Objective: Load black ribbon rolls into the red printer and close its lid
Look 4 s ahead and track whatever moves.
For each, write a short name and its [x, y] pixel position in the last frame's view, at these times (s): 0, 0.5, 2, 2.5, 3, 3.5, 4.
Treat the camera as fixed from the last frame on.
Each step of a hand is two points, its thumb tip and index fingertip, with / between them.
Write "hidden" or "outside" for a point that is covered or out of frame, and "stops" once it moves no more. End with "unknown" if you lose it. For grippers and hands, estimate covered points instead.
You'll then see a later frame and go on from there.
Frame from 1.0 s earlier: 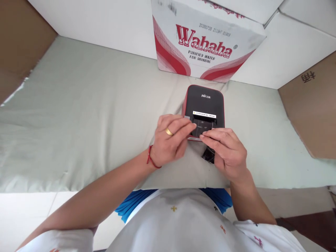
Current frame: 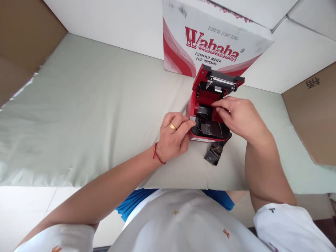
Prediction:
red printer with black hinged lid: [217, 80] [217, 80] [217, 80] [217, 80] [217, 80] [217, 88] [209, 103]
black ribbon roll with longer tail: [209, 119] [212, 113] [237, 157] stops
black ribbon roll with crinkled tail: hidden hidden [231, 162] [211, 112] [209, 118] [204, 116] [205, 127]
left hand: [183, 130]/[198, 124] [197, 138]/[205, 133] [197, 139]/[204, 135] [202, 141]/[211, 134] [202, 141]/[212, 136] [202, 141]/[215, 135] [200, 140]/[219, 140]
right hand: [220, 108]/[210, 107] [212, 114]/[208, 107] [232, 162]/[223, 154] [208, 110]/[206, 103] [206, 106]/[201, 103] [235, 94]/[223, 83] [233, 123]/[225, 131]

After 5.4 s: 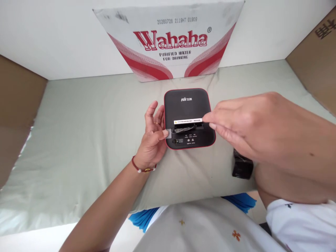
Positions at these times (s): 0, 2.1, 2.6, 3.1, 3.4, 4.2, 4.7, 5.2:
red printer with black hinged lid: hidden [183, 82] [183, 82] [183, 82] [183, 82] [183, 82] [176, 99] [178, 94]
black ribbon roll with longer tail: [243, 165] hidden hidden [228, 140] [193, 120] [192, 127] [190, 125] [188, 137]
left hand: [169, 132]/[158, 102] [185, 150]/[188, 147] [184, 151]/[185, 146] [182, 149]/[185, 143] [180, 152]/[192, 144] [182, 150]/[192, 150] [180, 150]/[190, 150] [181, 150]/[189, 151]

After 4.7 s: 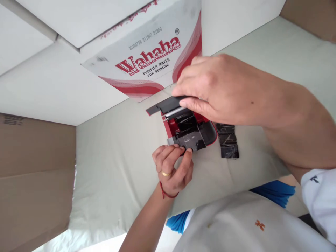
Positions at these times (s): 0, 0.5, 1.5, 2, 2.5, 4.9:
red printer with black hinged lid: [171, 106] [170, 102] [169, 89] stops
black ribbon roll with longer tail: [188, 127] [189, 140] [185, 144] [186, 122] [187, 125] [242, 135]
left hand: [185, 154]/[192, 153] [186, 154]/[193, 154] [164, 140]/[172, 148] [171, 152]/[172, 144] [187, 153]/[186, 150] [187, 152]/[187, 150]

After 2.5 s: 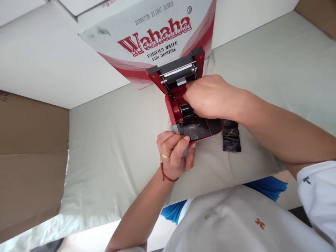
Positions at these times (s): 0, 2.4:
black ribbon roll with longer tail: [191, 115] [248, 128]

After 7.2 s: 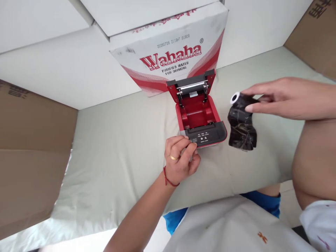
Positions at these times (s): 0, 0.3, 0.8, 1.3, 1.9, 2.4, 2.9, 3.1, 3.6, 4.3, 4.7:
red printer with black hinged lid: [192, 86] [192, 86] [192, 86] [192, 86] [192, 86] [190, 90] [193, 108] [194, 108] [194, 109] [190, 85] [190, 85]
black ribbon roll with longer tail: [246, 125] [245, 119] [226, 125] [201, 132] [202, 127] [197, 119] [201, 135] stops
black ribbon roll with crinkled tail: [243, 112] [228, 141] stops
left hand: [192, 149]/[198, 145] [191, 149]/[197, 145] [191, 149]/[198, 145] [192, 151]/[197, 145] [191, 149]/[202, 141] [192, 150]/[202, 146] [192, 150]/[202, 144] [192, 150]/[201, 145] [186, 149]/[192, 138] [174, 136]/[186, 137] [175, 142]/[184, 134]

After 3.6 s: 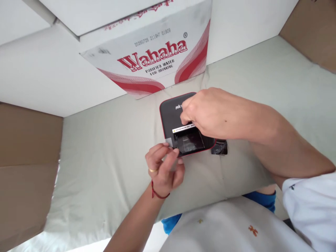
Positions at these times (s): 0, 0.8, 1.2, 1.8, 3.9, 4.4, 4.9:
red printer with black hinged lid: [180, 114] [174, 88] stops
black ribbon roll with longer tail: [189, 141] [189, 141] [189, 141] [185, 129] [224, 108] [224, 108] hidden
black ribbon roll with crinkled tail: [219, 147] [219, 147] [219, 147] [219, 147] hidden [186, 128] [186, 133]
left hand: [175, 157]/[178, 147] [162, 145]/[173, 145] [164, 149]/[172, 142] [173, 158]/[177, 148] [182, 155]/[177, 146] [183, 161]/[194, 152] [188, 160]/[198, 150]
right hand: [200, 117]/[196, 126] [217, 144]/[219, 148] [192, 112]/[190, 121] [191, 113]/[189, 117] unknown

